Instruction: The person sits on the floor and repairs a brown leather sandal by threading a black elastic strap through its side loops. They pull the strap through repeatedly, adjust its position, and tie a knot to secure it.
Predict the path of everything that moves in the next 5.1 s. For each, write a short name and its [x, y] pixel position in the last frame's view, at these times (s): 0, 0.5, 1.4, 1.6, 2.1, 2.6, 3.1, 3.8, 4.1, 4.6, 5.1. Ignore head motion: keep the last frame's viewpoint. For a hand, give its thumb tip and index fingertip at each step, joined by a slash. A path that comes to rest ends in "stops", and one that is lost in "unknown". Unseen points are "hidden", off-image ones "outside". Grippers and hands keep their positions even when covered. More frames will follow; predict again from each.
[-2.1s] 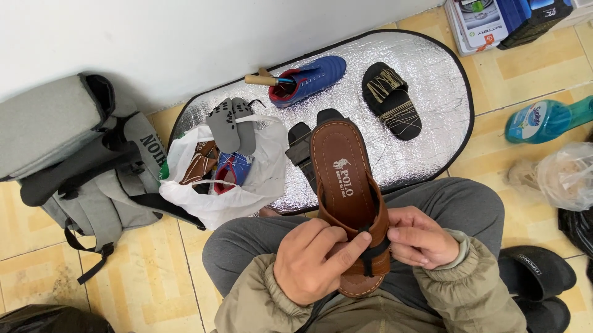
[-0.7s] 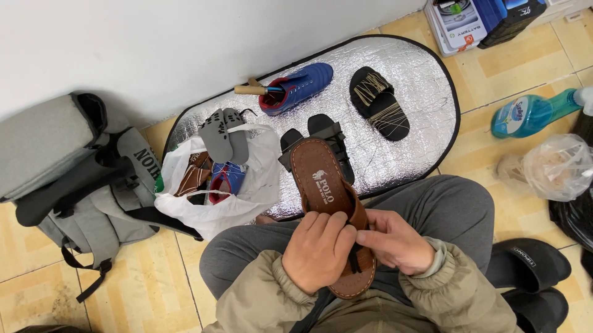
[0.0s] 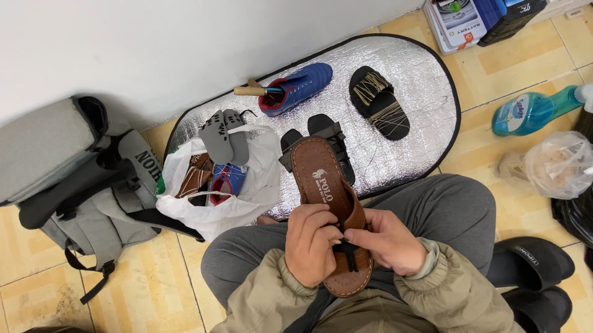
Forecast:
brown leather Polo sandal: [334, 215] [338, 213] [338, 214] [338, 214] [337, 210] [340, 204] [341, 210] [337, 207] [335, 209] [331, 213] [330, 209]
left hand: [342, 234]/[339, 231] [347, 240]/[346, 236] [333, 243]/[332, 235] [348, 254]/[346, 242] [354, 255]/[358, 247] [385, 290]/[388, 295] [298, 235]/[294, 234] [357, 294]/[352, 302] [382, 312]/[397, 302] [347, 261]/[349, 255] [347, 256]/[345, 251]
right hand: [352, 235]/[344, 229] [353, 233]/[343, 224] [358, 237]/[350, 231] [358, 236]/[350, 231] [354, 234]/[349, 229] [361, 228]/[352, 224] [365, 234]/[357, 229] [359, 231]/[352, 230] [357, 234]/[346, 230] [368, 223]/[346, 221] [363, 246]/[344, 229]

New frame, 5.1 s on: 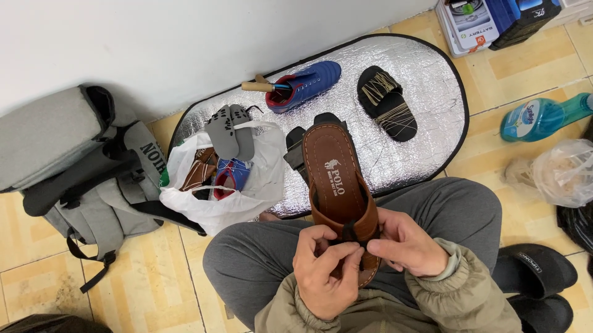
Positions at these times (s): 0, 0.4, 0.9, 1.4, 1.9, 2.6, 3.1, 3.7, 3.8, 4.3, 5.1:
brown leather Polo sandal: [341, 205] [341, 210] [370, 219] [414, 236] [427, 230] [424, 233] [436, 237] [431, 238] stops
black elastic strap: [354, 240] [355, 246] [385, 257] [426, 291] [441, 280] [442, 286] [446, 285] [444, 286] [442, 286] [439, 282] [439, 281]
left hand: [357, 253]/[357, 248] [350, 255]/[322, 230] [366, 242]/[336, 195] [409, 264]/[379, 212] [429, 265]/[387, 209] [425, 273]/[429, 259] [442, 276]/[422, 270] [430, 277]/[423, 269] [433, 274]/[423, 269] [428, 272]/[414, 268] [447, 285]/[432, 273]
right hand: [373, 243]/[353, 226] [375, 256]/[351, 224] [405, 258]/[386, 226] [444, 309]/[450, 262] [462, 292]/[473, 280] [495, 291]/[504, 288] [472, 294]/[481, 297] [474, 283]/[491, 290] [470, 290]/[490, 295] [468, 301]/[479, 303] [454, 291]/[465, 289]

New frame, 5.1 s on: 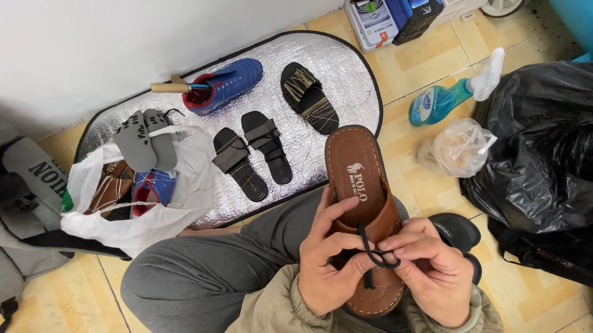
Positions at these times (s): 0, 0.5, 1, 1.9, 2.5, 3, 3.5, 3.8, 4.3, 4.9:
brown leather Polo sandal: [364, 218] [364, 219] [380, 216] [382, 227] [390, 222] [387, 220] [392, 223] [389, 222] [385, 216] [383, 214]
black elastic strap: [374, 256] [376, 259] [384, 260] [407, 267] [408, 260] [404, 259] [406, 257] [401, 258] [392, 247] [396, 257]
left hand: [381, 258]/[367, 250] [372, 256]/[363, 260] [367, 273]/[360, 274] [377, 265]/[372, 264] [410, 314]/[387, 309] [399, 313]/[388, 311] [389, 325]/[373, 315] [401, 244]/[398, 222] [385, 215]/[385, 222] [383, 239]/[383, 225]
right hand: [388, 263]/[397, 260] [399, 260]/[401, 239] [402, 249]/[379, 226] [408, 236]/[396, 231] [423, 221]/[408, 217] [423, 234]/[414, 241] [418, 237]/[413, 236] [419, 237]/[404, 235] [410, 230]/[419, 186] [424, 268]/[428, 264]

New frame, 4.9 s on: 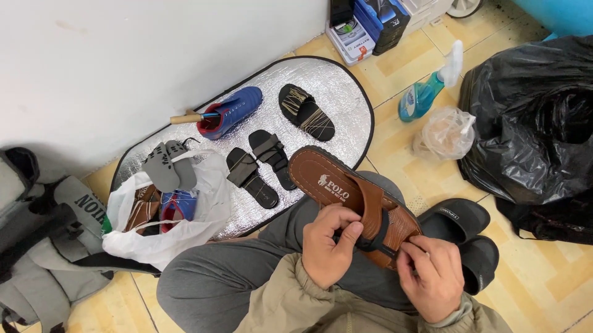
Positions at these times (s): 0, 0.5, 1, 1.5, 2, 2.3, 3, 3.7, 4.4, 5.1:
brown leather Polo sandal: [356, 205] [352, 206] [353, 207] [352, 207] [349, 210] [350, 212] [348, 211] [348, 211] [348, 213] [344, 216]
black elastic strap: [373, 242] [371, 236] [366, 237] [366, 235] [372, 237] [368, 238] [383, 233] [378, 233] [373, 237] [377, 239]
left hand: [356, 226]/[354, 214] [353, 225]/[353, 217] [348, 223]/[359, 226] [349, 223]/[365, 212] [366, 231]/[379, 211] [364, 229]/[373, 213] [348, 231]/[371, 221] [351, 213]/[354, 210] [359, 225]/[363, 217] [333, 214]/[334, 207]
right hand: [404, 252]/[404, 246] [400, 251]/[396, 230] [399, 246]/[389, 235] [396, 251]/[387, 236] [395, 252]/[383, 245] [401, 256]/[391, 242] [399, 238]/[397, 226] [408, 246]/[392, 228] [402, 244]/[390, 223] [393, 240]/[389, 222]

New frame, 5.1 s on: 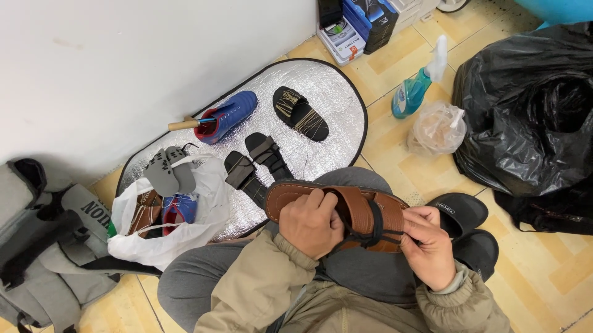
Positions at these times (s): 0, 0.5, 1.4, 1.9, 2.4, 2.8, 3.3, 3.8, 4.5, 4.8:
brown leather Polo sandal: [341, 213] [343, 210] [342, 212] [342, 216] [342, 210] [333, 203] [336, 196] [320, 192] stops
black elastic strap: [374, 235] [373, 233] [369, 236] [368, 238] [364, 225] [345, 211] [347, 204] [335, 199] [331, 186] [333, 185]
left hand: [330, 211]/[330, 204] [321, 209]/[325, 203] [353, 214]/[361, 210] [345, 211]/[353, 211] [349, 221]/[355, 219] [339, 206]/[342, 198] [337, 200]/[340, 189] [347, 204]/[349, 189] [356, 196]/[356, 189] [355, 196]/[355, 190]
right hand: [392, 236]/[386, 218] [393, 236]/[386, 218] [390, 238]/[386, 220] [402, 241]/[400, 240] [414, 223]/[412, 243] [376, 225]/[380, 232] [374, 204]/[378, 217] [367, 210]/[373, 220] [368, 208]/[371, 215] [370, 209]/[376, 217]

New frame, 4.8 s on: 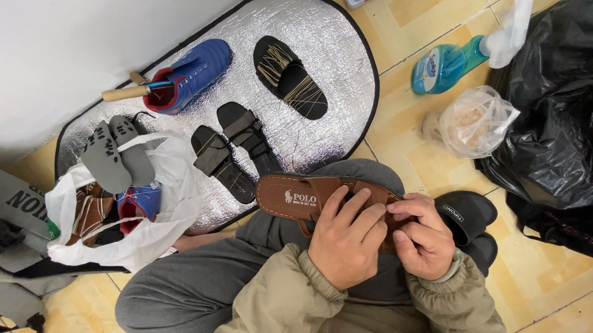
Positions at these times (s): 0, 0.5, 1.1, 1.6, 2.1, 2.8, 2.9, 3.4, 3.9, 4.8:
brown leather Polo sandal: [335, 208] [326, 214] [328, 217] [351, 205] [351, 198] [342, 206] [339, 206] [338, 207] [339, 205] [343, 203]
black elastic strap: [350, 200] [355, 234] [357, 238] [356, 258] [343, 245] [341, 240] [340, 238] [341, 241] [340, 239] [348, 240]
left hand: [382, 231]/[382, 224] [332, 250]/[320, 228] [295, 242]/[296, 239] [324, 211]/[326, 211] [316, 260]/[317, 255] [342, 265]/[337, 257] [340, 263]/[336, 256] [343, 257]/[329, 266] [349, 273]/[346, 257] [364, 267]/[358, 266]
right hand: [393, 233]/[398, 242] [400, 231]/[402, 240] [401, 236]/[403, 246] [377, 294]/[368, 297] [362, 280]/[359, 275] [359, 267]/[359, 269] [359, 267]/[358, 268] [361, 265]/[366, 266] [359, 264]/[362, 260] [368, 260]/[376, 257]

